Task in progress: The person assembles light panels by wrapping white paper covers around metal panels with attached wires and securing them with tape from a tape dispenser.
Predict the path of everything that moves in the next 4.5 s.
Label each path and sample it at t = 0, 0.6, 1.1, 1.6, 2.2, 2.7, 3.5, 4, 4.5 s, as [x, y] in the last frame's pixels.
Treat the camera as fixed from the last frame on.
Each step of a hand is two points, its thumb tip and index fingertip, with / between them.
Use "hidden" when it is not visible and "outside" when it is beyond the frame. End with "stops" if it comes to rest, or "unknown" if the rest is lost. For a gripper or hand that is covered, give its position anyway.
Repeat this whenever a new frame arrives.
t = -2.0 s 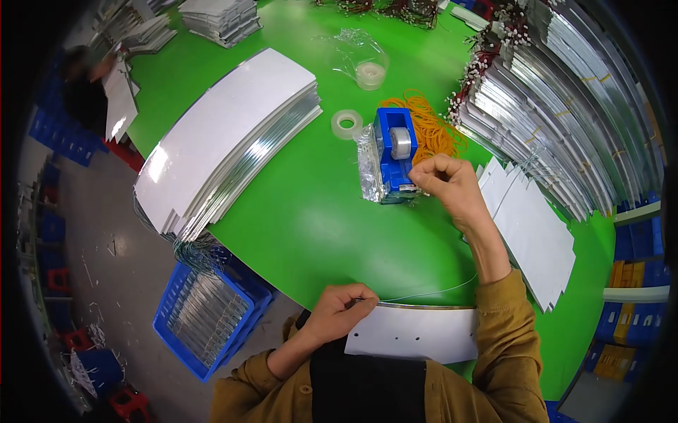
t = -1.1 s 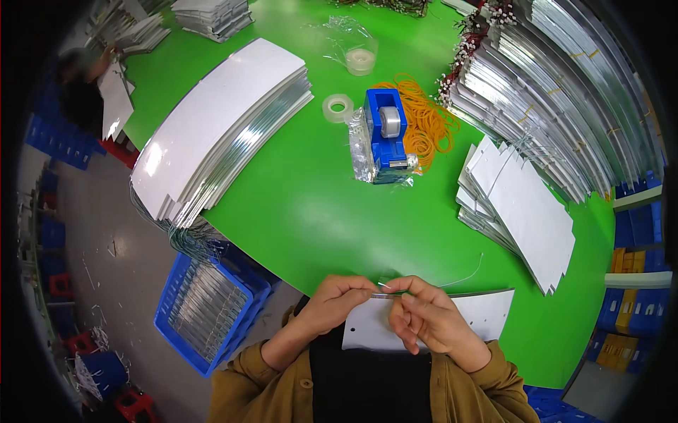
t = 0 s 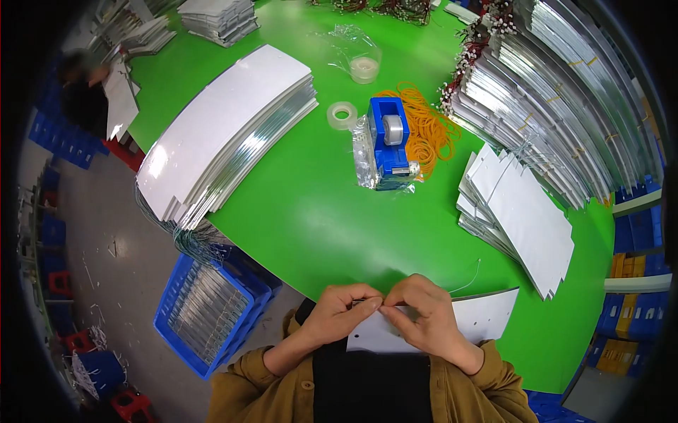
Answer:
white light panel with wire: [445, 320] [438, 291] [431, 276] [425, 279] [411, 292] [406, 292] [406, 285] [415, 279] [415, 282]
left hand: [376, 302]/[381, 304] [360, 279]/[364, 270] [366, 290]/[372, 301] [368, 297]/[369, 303] [359, 300]/[365, 291] [363, 286]/[360, 257] [361, 280]/[358, 252] [358, 284]/[359, 261] [358, 280]/[357, 264]
right hand: [393, 304]/[392, 297] [426, 293]/[422, 287] [385, 304]/[387, 301] [382, 291]/[382, 288] [431, 233]/[423, 230] [421, 208]/[415, 202] [438, 209]/[434, 212] [397, 289]/[375, 273] [387, 300]/[377, 269]

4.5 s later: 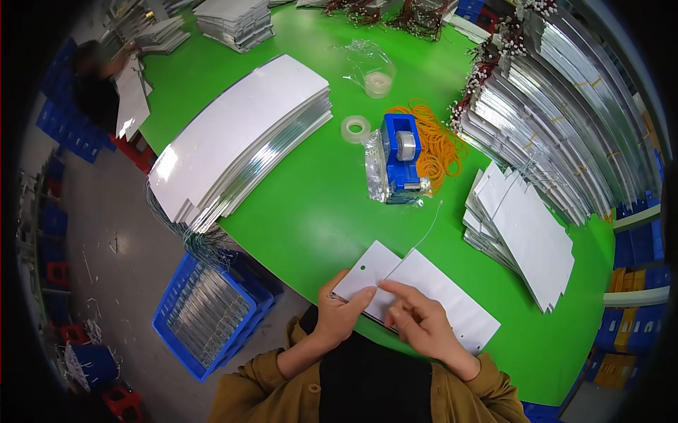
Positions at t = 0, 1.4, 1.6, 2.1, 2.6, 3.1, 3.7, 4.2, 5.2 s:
white light panel with wire: [421, 293] [544, 241] stops
bunch of wired white panels: [230, 132] [230, 132] [231, 128] [267, 200] [433, 272] [412, 300] [416, 307] [420, 302] [425, 322]
left hand: [368, 290]/[368, 275] [154, 192]/[155, 182] [148, 190]/[150, 187] [215, 324]/[211, 321] [200, 293]/[196, 285] [155, 258]/[138, 254] [278, 357]/[259, 300] [355, 334]/[360, 300] [361, 336]/[363, 293]
right hand: [396, 309]/[387, 280] [386, 284]/[387, 268] [387, 284]/[387, 270] [329, 239]/[312, 224] [422, 341]/[427, 288] [410, 342]/[418, 303] [447, 358]/[446, 343] [491, 238]/[514, 210] [402, 287]/[416, 268]

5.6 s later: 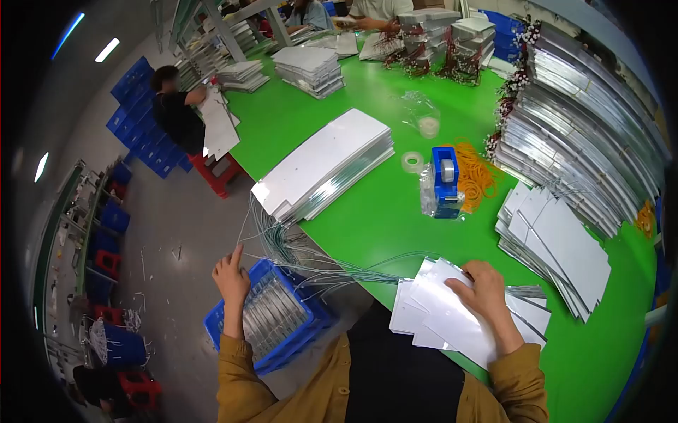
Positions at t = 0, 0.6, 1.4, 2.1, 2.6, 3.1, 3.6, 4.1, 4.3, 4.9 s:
bunch of wired white panels: [461, 314] [458, 304] [476, 295] [481, 301] [470, 296] [469, 264] stops
white light panel with wire: hidden hidden hidden hidden [484, 303] [506, 288] [476, 323] [468, 318] [465, 316] [452, 307]
left hand: [242, 270]/[239, 253] [228, 262]/[219, 251] [425, 314]/[434, 273] [426, 319]/[435, 278] [420, 315]/[419, 276] [408, 286]/[413, 273] [420, 299]/[426, 299] [418, 300]/[421, 302] [413, 297]/[415, 300] [403, 282]/[406, 282]
right hand: [448, 283]/[465, 278] [453, 276]/[466, 272] [457, 274]/[461, 263] [528, 262]/[526, 266] [454, 274]/[462, 264] [503, 268]/[509, 260] [427, 286]/[427, 280] [447, 306]/[444, 305] [463, 297]/[459, 295] [451, 191]/[453, 195]

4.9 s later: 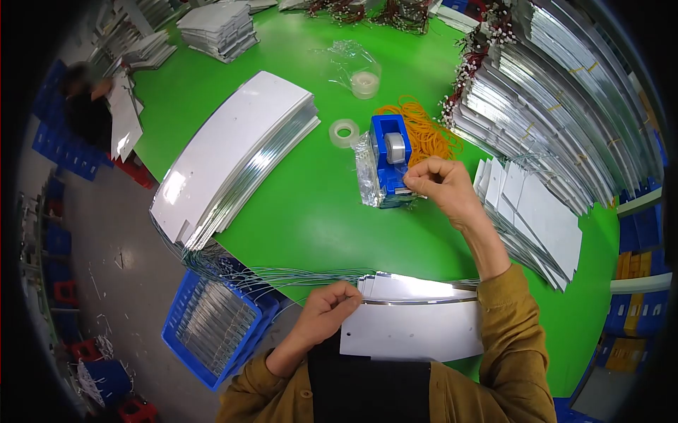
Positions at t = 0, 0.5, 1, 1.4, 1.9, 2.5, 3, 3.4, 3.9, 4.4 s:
white light panel with wire: [418, 330] [420, 335] [428, 340] [427, 339] [427, 340] [431, 340] [493, 302] [431, 295] [421, 312] [414, 313]
left hand: [355, 304]/[359, 305] [356, 304]/[361, 307] [362, 316]/[374, 318] [358, 311]/[370, 317] [366, 320]/[370, 325] [362, 329]/[364, 328] [361, 306]/[368, 304] [361, 317]/[368, 326] [370, 318]/[371, 327] [368, 316]/[363, 322]
right hand: [407, 183]/[410, 187] [435, 242]/[431, 248] [405, 320]/[384, 313] [393, 322]/[374, 315] [393, 335]/[384, 317] [387, 326]/[387, 324] [446, 315]/[443, 312] [386, 324]/[387, 320] [387, 310]/[387, 310] [420, 281]/[421, 279]

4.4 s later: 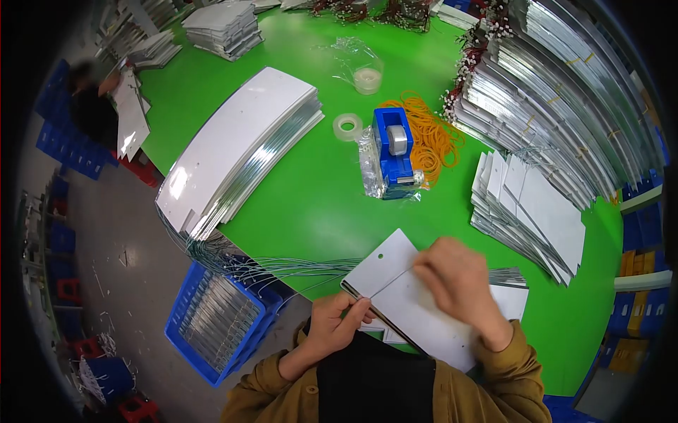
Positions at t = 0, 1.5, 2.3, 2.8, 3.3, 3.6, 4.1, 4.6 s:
white light panel with wire: [416, 301] [402, 296] [402, 297] [403, 299] [404, 300] [400, 300] stops
left hand: [371, 305]/[366, 311] [352, 289]/[350, 269] [352, 290]/[352, 270] stops
right hand: [422, 268]/[423, 266] [432, 208]/[439, 213] [427, 201]/[426, 208] [430, 204]/[435, 208] [438, 210]/[438, 204] [418, 196]/[418, 192] [404, 168]/[405, 172] [426, 201]/[429, 201]

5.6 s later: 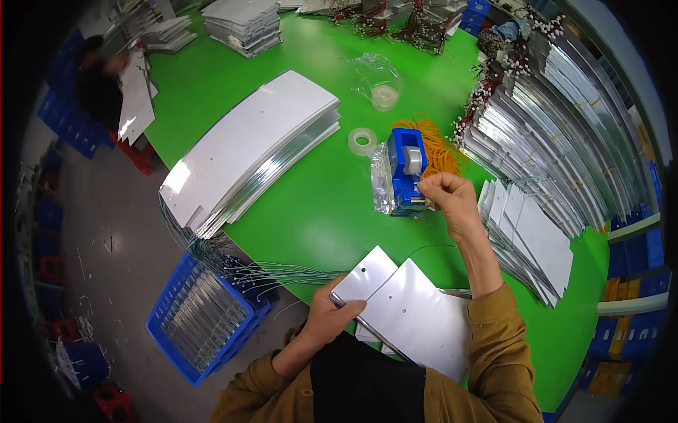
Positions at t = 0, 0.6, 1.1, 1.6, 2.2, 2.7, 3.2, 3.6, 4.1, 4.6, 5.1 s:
white light panel with wire: [404, 312] [404, 309] [412, 305] [412, 306] [403, 315] [537, 225] [540, 237] stops
white light panel with wire: hidden hidden hidden hidden hidden [455, 321] [468, 299] [446, 346] [439, 347] stops
left hand: [361, 303]/[363, 281] [361, 302]/[362, 277] [363, 305]/[364, 282] [367, 300]/[364, 291] [371, 310]/[374, 295] [352, 288]/[366, 281] [348, 291]/[359, 284] [378, 316]/[391, 315] [380, 330]/[386, 334] [378, 329]/[382, 329] [384, 334]/[391, 337]
right hand: [422, 187]/[423, 188] [456, 264]/[452, 241] [404, 312]/[379, 295] [393, 330]/[383, 299] [396, 284]/[418, 267] [534, 200]/[552, 180] [471, 267]/[481, 260] [395, 327]/[401, 321] [412, 325]/[409, 324] [420, 335]/[421, 337] [420, 334]/[422, 335]

